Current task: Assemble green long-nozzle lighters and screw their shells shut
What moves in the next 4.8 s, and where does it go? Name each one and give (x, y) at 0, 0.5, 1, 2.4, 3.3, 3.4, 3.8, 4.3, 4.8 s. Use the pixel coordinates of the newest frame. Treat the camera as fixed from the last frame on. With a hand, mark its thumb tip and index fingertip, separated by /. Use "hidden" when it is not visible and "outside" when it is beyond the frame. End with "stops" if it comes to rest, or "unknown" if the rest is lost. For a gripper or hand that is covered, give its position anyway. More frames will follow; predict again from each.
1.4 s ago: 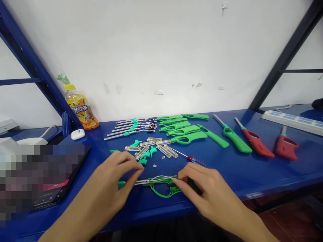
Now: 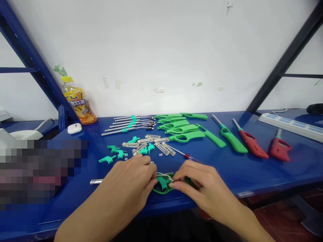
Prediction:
green lighter half-shell with metal nozzle: (166, 184) (168, 183) (168, 181) (170, 180) stops
teal plastic trigger: (163, 182) (164, 180) (166, 179) (167, 177) (167, 178) (167, 178) (167, 176) (168, 179) (166, 179)
left hand: (152, 177)/(151, 185) (153, 174)/(153, 184) (146, 176)/(154, 183) (143, 177)/(159, 177) (155, 179)/(159, 180) (156, 179)/(159, 179) (155, 177)/(159, 180) (159, 180)/(161, 182) (147, 178)/(153, 180)
right hand: (171, 183)/(173, 188) (170, 184)/(173, 184) (172, 180)/(174, 182) (172, 179)/(176, 183) (176, 178)/(178, 187) (176, 178)/(178, 188) (178, 178)/(180, 188) (180, 175)/(180, 176) (181, 175)/(178, 180)

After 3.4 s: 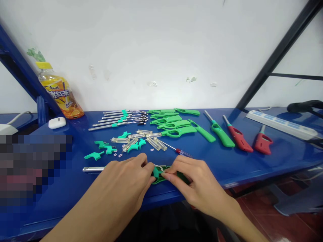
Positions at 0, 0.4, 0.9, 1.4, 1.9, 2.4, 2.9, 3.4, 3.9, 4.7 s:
left hand: (145, 174)/(149, 175) (145, 173)/(149, 175) (148, 175)/(151, 177) (136, 174)/(143, 176) (131, 166)/(136, 173) (131, 167)/(134, 175) (136, 168)/(141, 169) (134, 167)/(148, 175) (137, 165)/(146, 178) (139, 154)/(141, 161)
right hand: (166, 173)/(168, 182) (167, 173)/(170, 183) (170, 170)/(169, 171) (171, 170)/(168, 175) (169, 169)/(165, 172) (169, 170)/(164, 172) (163, 175)/(157, 171) (164, 174)/(157, 171) (163, 173)/(158, 174) (151, 142)/(155, 139)

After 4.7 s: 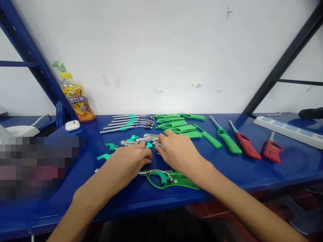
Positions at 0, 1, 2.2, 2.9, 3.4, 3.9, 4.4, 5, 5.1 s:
clear fuel tank: (159, 147) (175, 145) (166, 151) (168, 143) (164, 145) (162, 146) (163, 147) (175, 153) (174, 156)
small white valve clip: hidden hidden (156, 146) (157, 145) (158, 148) (156, 148) (158, 148) (165, 153) (164, 157)
left hand: (147, 157)/(149, 164) (148, 156)/(147, 160) (158, 146)/(155, 147) (160, 140)/(156, 152) (163, 146)/(156, 158) (161, 147)/(153, 157) (163, 145)/(156, 157) (165, 161)/(168, 169) (167, 165)/(170, 173)
right hand: (159, 146)/(162, 143) (172, 138)/(169, 148) (161, 154)/(158, 151) (165, 137)/(168, 149) (165, 133)/(169, 151) (163, 136)/(168, 152) (163, 135)/(174, 153) (175, 171)/(178, 167) (176, 170)/(178, 168)

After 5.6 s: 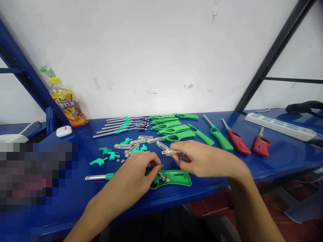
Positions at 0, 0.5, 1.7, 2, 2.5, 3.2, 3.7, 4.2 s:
clear fuel tank: (173, 153) (173, 161) (172, 163) (172, 164) stops
small white valve clip: (164, 153) (165, 161) (163, 163) (164, 165) (164, 165) (165, 167) hidden hidden
right hand: (177, 161)/(181, 162) (172, 162)/(184, 172) (170, 166)/(185, 175) (172, 168)/(187, 176) (171, 168)/(186, 176) (173, 170)/(185, 178) stops

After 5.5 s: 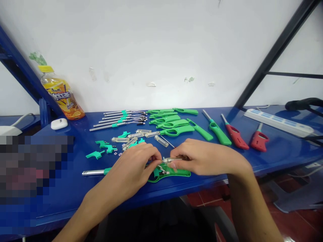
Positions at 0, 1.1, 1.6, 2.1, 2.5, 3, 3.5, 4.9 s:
green lighter half-shell with metal nozzle: (164, 173) (164, 167) (164, 167) (164, 167) (163, 166) (163, 167) (163, 163) (162, 162)
teal plastic trigger: (156, 172) (158, 166) (158, 165) (157, 165) (157, 165) (158, 166) (158, 162) (158, 161)
clear fuel tank: (171, 160) (171, 156) (170, 156) (169, 157) (172, 154) stops
left hand: (158, 160)/(159, 166) (158, 155)/(159, 159) (158, 153)/(159, 159) (157, 153)/(159, 159) (158, 153)/(159, 158) (160, 155)/(161, 161) (158, 167)/(158, 158) (155, 165)/(158, 163)
right hand: (171, 165)/(185, 172) (169, 161)/(184, 167) (168, 161)/(183, 166) (167, 163)/(184, 167) (168, 158)/(185, 166) (168, 161)/(175, 165) (170, 159)/(172, 157) (172, 153)/(173, 153)

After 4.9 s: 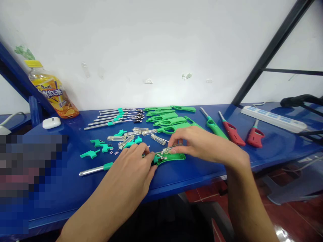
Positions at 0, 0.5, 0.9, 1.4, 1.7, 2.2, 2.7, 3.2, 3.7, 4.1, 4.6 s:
teal plastic trigger: (155, 159) (152, 163) (151, 163) hidden hidden hidden (151, 163) stops
clear fuel tank: (170, 150) (167, 157) (166, 159) (166, 159) (166, 159) (170, 160) stops
left hand: (152, 163)/(155, 162) (145, 166)/(148, 169) (146, 166)/(149, 169) (146, 167)/(152, 170) (147, 165)/(153, 169) (145, 167)/(155, 167) (125, 158)/(131, 163) (125, 160)/(128, 165) (137, 159)/(129, 169) (137, 158)/(144, 166) (138, 159)/(143, 167)
right hand: (169, 151)/(170, 151) (169, 161)/(167, 159) (175, 156)/(169, 162) (171, 159)/(169, 160) (171, 159)/(167, 160) (167, 175)/(158, 153) (170, 171)/(162, 159) (173, 165)/(165, 162) (172, 168)/(164, 162) (171, 168)/(164, 162) (167, 168)/(162, 162)

